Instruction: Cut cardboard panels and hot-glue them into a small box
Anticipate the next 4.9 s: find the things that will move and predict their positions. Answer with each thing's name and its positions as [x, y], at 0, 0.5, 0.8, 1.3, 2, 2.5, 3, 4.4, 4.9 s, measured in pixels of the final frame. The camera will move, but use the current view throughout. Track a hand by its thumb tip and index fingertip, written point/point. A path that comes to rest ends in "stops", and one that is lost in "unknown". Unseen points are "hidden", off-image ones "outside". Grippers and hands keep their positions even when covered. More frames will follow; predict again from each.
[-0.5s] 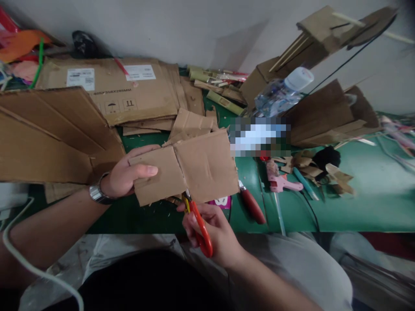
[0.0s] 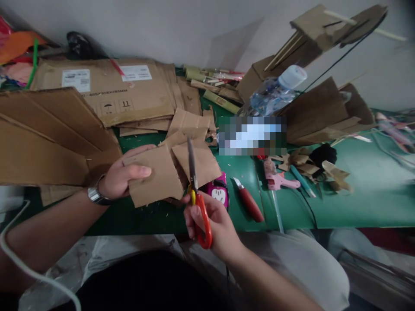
red and yellow scissors: [195, 192] [210, 184] [217, 176] [200, 151] [201, 148] [194, 70] hidden [179, 181] [176, 184]
stack of small cardboard panels: hidden [170, 196] [173, 186] [126, 137] [133, 140] [136, 143] [167, 172] [170, 186] [168, 182]
cardboard offcut: [200, 162] [200, 162] [200, 162] [200, 162] [180, 131] [169, 95] stops
right hand: [188, 205]/[184, 203] [177, 207]/[195, 194] [185, 190]/[201, 186] [191, 170]/[205, 161] [199, 164]/[205, 151] [175, 104]/[198, 87] unknown

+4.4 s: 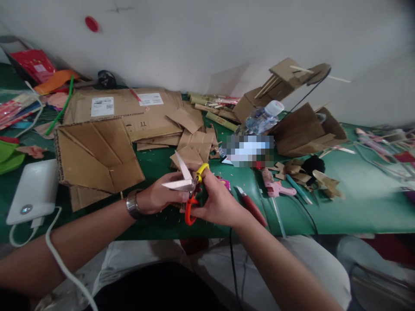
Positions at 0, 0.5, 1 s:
red and yellow scissors: [193, 187] [191, 190] [211, 188]
right hand: [185, 207]/[186, 180] [186, 209]/[186, 182] [198, 206]/[201, 172]

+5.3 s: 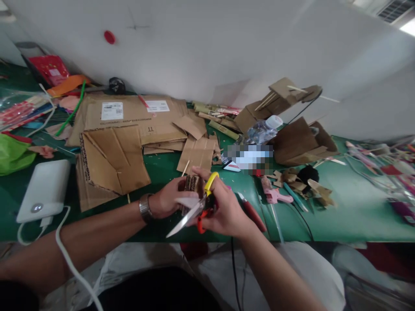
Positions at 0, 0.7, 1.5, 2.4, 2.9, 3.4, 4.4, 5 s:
red and yellow scissors: [202, 204] [194, 124] [224, 186] [208, 193] [225, 186] [219, 202] [244, 181] [245, 194]
stack of small cardboard panels: [191, 190] [183, 166] [184, 182] [184, 181] [181, 186] [195, 217] [203, 205] [203, 206]
cardboard offcut: [190, 126] [181, 123] [203, 176] [199, 185] [204, 202] [214, 232] hidden hidden
right hand: [189, 216]/[193, 175] [190, 137]/[195, 128] [199, 206]/[214, 182] [191, 218]/[205, 188] [201, 197]/[216, 183] [203, 225]/[214, 205] [220, 190]/[230, 187] [214, 201]/[228, 198]

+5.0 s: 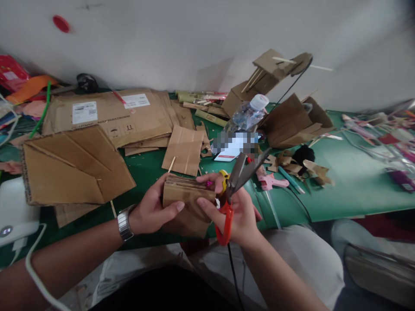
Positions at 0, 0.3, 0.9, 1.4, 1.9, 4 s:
red and yellow scissors: [230, 188] [227, 186] [219, 182] [220, 176] [218, 179] [179, 144]
stack of small cardboard panels: [187, 206] [187, 206] [186, 208] [181, 198] [191, 202] [171, 163]
left hand: [184, 201]/[184, 183] [181, 201]/[179, 178] [180, 197]/[180, 181] [173, 178]/[170, 170] [174, 190]/[181, 169] [161, 164]/[160, 150]
right hand: [197, 200]/[213, 194] [197, 196]/[212, 194] [194, 189]/[202, 188] [192, 188]/[203, 183] [195, 193]/[200, 182] [173, 161]/[182, 148]

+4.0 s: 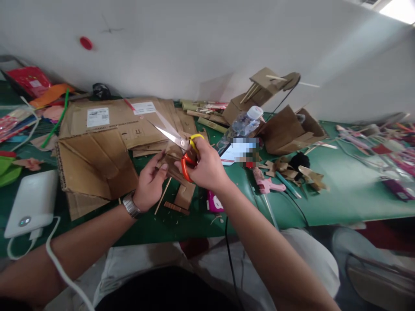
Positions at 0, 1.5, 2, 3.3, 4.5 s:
red and yellow scissors: [185, 147] [229, 168] [222, 171] [210, 174] [230, 172]
stack of small cardboard panels: [176, 164] [197, 176] [200, 176] [197, 184] [198, 172]
left hand: [168, 164]/[166, 152] [191, 202]/[185, 170] [189, 198]/[184, 162] [192, 203]/[189, 170] [188, 198]/[183, 171]
right hand: [178, 162]/[187, 151] [206, 178]/[213, 163] [202, 181]/[212, 172] [212, 187]/[212, 175] [203, 192]/[222, 178]

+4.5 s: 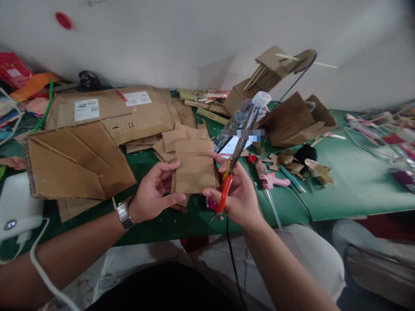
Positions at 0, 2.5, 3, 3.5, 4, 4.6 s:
red and yellow scissors: [231, 168] [216, 188] [219, 186] [204, 189] [221, 179] [233, 177]
stack of small cardboard panels: [195, 168] [188, 182] [186, 185] [180, 191] [183, 204] [186, 206]
left hand: [184, 197]/[179, 167] [177, 177]/[172, 151] [174, 171]/[171, 157] [173, 168]/[174, 161] [178, 182]/[178, 174] [173, 186]/[181, 174]
right hand: [201, 192]/[222, 175] [194, 217]/[214, 195] [197, 208]/[212, 188] [184, 215]/[191, 172] [193, 198]/[208, 183] [201, 190]/[216, 182]

